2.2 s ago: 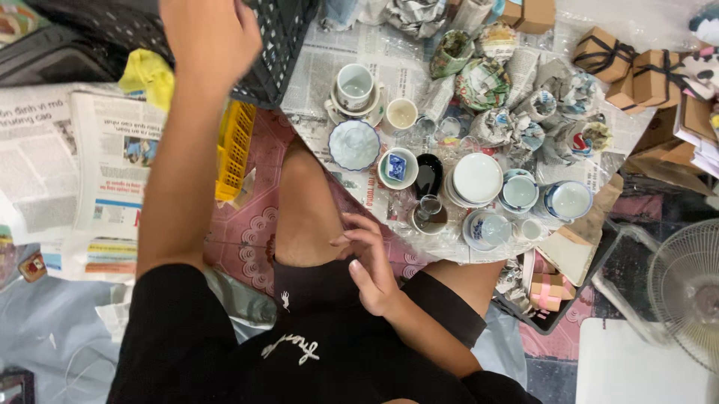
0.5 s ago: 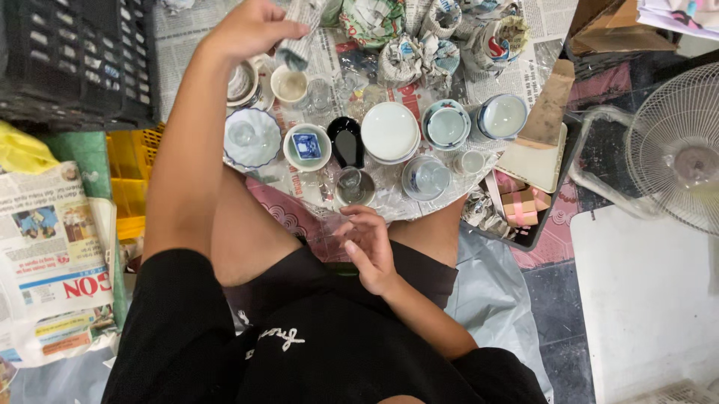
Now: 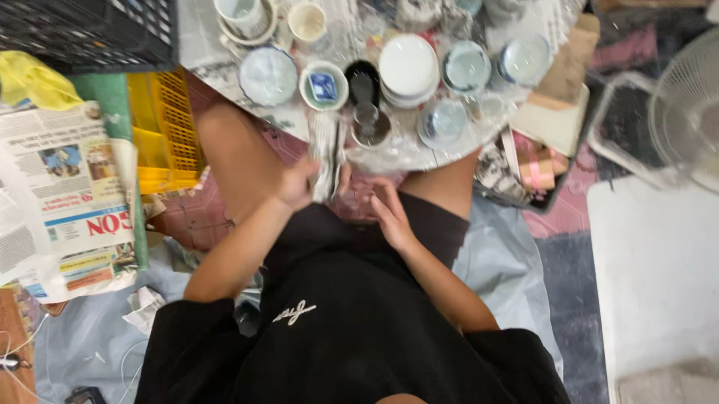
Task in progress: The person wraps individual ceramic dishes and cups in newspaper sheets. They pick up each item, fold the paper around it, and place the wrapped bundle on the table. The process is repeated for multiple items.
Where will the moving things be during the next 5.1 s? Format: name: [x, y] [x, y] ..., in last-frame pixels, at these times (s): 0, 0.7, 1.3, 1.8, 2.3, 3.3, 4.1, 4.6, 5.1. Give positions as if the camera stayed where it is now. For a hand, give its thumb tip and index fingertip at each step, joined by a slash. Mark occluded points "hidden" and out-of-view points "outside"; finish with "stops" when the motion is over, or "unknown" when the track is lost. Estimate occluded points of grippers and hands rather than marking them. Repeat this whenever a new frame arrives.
small newspaper sheet with blue print: [327, 157] [353, 195] [360, 200] [348, 203] [371, 218] [308, 262] [302, 243] [303, 255] [345, 198]
small clear drinking glass: hidden hidden hidden hidden [332, 226] [209, 125] [214, 67] hidden hidden
left hand: [323, 164]/[345, 152] [350, 202]/[349, 180] [344, 202]/[354, 181] [336, 187]/[350, 192] [335, 188]/[353, 192] [229, 126]/[213, 113] [229, 61]/[190, 45] [315, 229]/[315, 206] [347, 207]/[345, 195]
right hand: [372, 200]/[367, 182] [367, 193]/[362, 188] [373, 202]/[369, 194] [363, 210]/[371, 214] [410, 204]/[408, 206] [384, 215]/[387, 220] [366, 206]/[367, 207] [337, 202]/[348, 194] [376, 189]/[382, 170]

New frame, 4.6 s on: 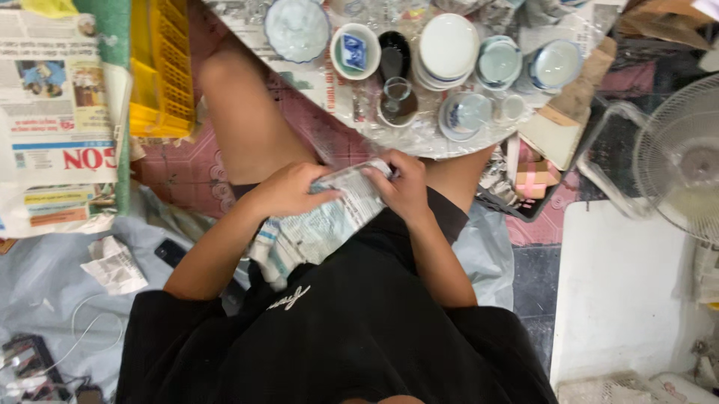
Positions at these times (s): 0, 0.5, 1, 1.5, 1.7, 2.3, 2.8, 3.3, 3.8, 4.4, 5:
small newspaper sheet with blue print: [320, 222] [371, 169] [353, 177] [356, 175] [361, 179] [364, 178] [362, 174] [364, 170] [372, 161] [367, 161] [379, 183]
left hand: [339, 197]/[340, 173] [374, 179]/[371, 166] [372, 169]/[369, 142] [366, 162]/[363, 137] [368, 165]/[365, 138] [365, 165]/[369, 160] [365, 163]/[363, 157] [361, 158]/[359, 139] [337, 145]/[355, 130] [351, 151]/[354, 149] [360, 175]/[356, 173]
right hand: [365, 172]/[378, 166] [403, 165]/[411, 146] [377, 185]/[380, 163] [369, 182]/[375, 157] [377, 176]/[384, 149] [391, 172]/[390, 157] [377, 180]/[374, 173] [373, 182]/[393, 152] [379, 175]/[408, 142] [394, 167]/[391, 164] [406, 172]/[406, 164]

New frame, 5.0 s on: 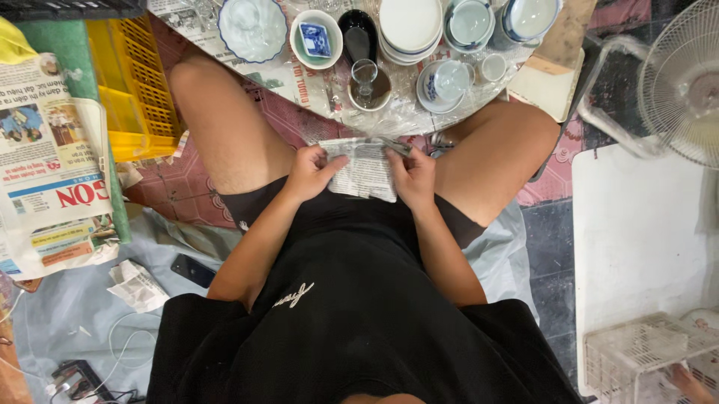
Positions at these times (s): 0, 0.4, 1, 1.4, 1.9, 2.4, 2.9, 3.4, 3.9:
small newspaper sheet with blue print: [363, 167] [376, 118] [387, 54] [377, 69] [378, 77] [384, 113] [390, 74] [394, 84] [389, 73]
left hand: [343, 162]/[340, 160] [349, 102]/[353, 85] [363, 66]/[359, 54] [335, 54]/[363, 21] [369, 80]/[368, 67] [381, 98]/[385, 81] [372, 72]/[373, 54] [359, 71]/[376, 75] [374, 62]/[378, 44]
right hand: [389, 153]/[387, 144] [418, 103]/[417, 85] [450, 39]/[451, 12] [402, 79]/[409, 55] [404, 72]/[398, 59] [405, 75]/[405, 57] [399, 82]/[399, 69] [414, 84]/[406, 77] [401, 78]/[416, 50]

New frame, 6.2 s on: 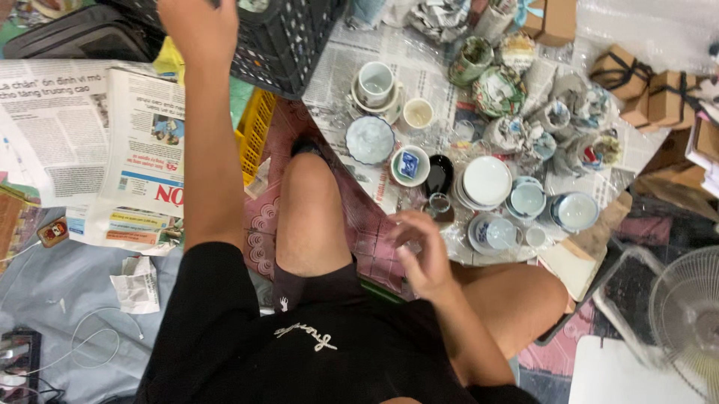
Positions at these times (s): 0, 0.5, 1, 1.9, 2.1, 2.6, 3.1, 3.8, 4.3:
large newspaper sheet with green and colorful print: [499, 91] [499, 91] [499, 91] [499, 91] [504, 78] [490, 84] [522, 62] [455, 173] [451, 166]
right hand: [399, 247]/[403, 217] [373, 257]/[369, 229] [412, 244]/[409, 222] [522, 126]/[524, 114] [491, 111]/[495, 98] [489, 101]/[493, 98] [535, 100]/[541, 86] [450, 199]/[472, 163] [461, 204]/[486, 200]

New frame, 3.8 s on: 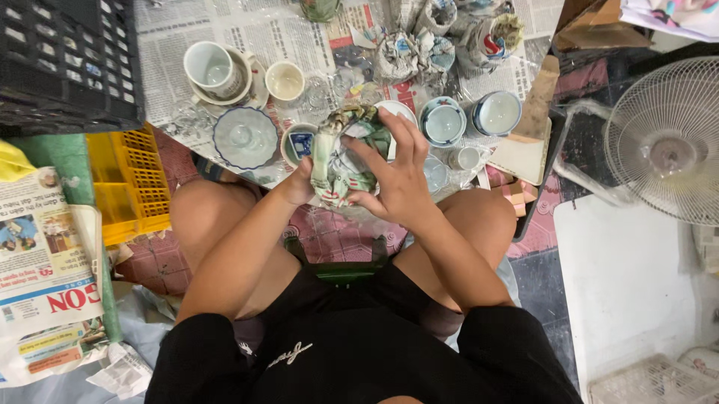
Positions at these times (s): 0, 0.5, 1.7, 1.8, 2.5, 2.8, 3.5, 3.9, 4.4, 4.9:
large newspaper sheet with green and colorful print: [348, 155] [340, 149] [356, 149] [353, 148] [362, 140] [347, 131] [240, 53] [241, 60] [309, 82] [316, 95]
round brown wooden dish: hidden hidden hidden hidden [396, 168] [393, 145] [418, 69] [357, 34] [339, 40] [346, 48]
left hand: [299, 160]/[357, 152] [281, 135]/[341, 118] [305, 140]/[339, 144] [306, 135]/[340, 142] [333, 133]/[329, 124] [311, 122]/[309, 119] [190, 79]/[194, 76] [199, 81]/[204, 76] [245, 80]/[250, 83] [265, 90]/[267, 92]
right hand: [342, 197]/[351, 146] [360, 193]/[385, 177] [411, 142]/[412, 126] [403, 143]/[403, 122] [410, 145]/[413, 125] [418, 130]/[418, 117] [449, 72]/[443, 66] [393, 28]/[399, 24] [365, 43]/[370, 44] [369, 26]/[369, 32]

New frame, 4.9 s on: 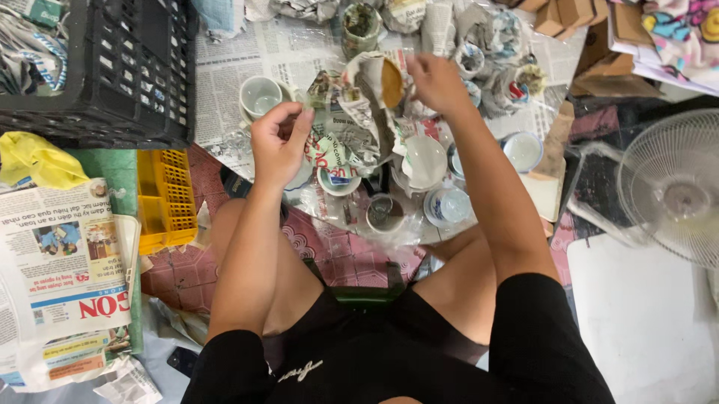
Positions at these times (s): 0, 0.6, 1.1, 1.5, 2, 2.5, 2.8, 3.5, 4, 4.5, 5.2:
large newspaper sheet with green and colorful print: [354, 121] [421, 172] [403, 155] [400, 184] [402, 163] [398, 233] [397, 203] [375, 193] [414, 176] [324, 174] [374, 194]
left hand: [310, 115]/[311, 116] [355, 159]/[356, 143] [375, 185]/[367, 125] [358, 183]/[366, 145] [355, 169]/[324, 99] [368, 230]/[370, 190] [357, 177]/[350, 172] [314, 126]/[311, 120] [344, 163]/[348, 147] [291, 110]/[313, 106] [320, 153]/[324, 140]
right hand: [404, 63]/[403, 67] [468, 171]/[464, 160] [433, 192]/[496, 173] [457, 185]/[462, 171] [494, 173]/[502, 171] [443, 197]/[455, 181] [463, 176]/[479, 164] [461, 170]/[458, 166] [493, 157]/[500, 143] [411, 214]/[422, 171] [453, 181]/[461, 166]

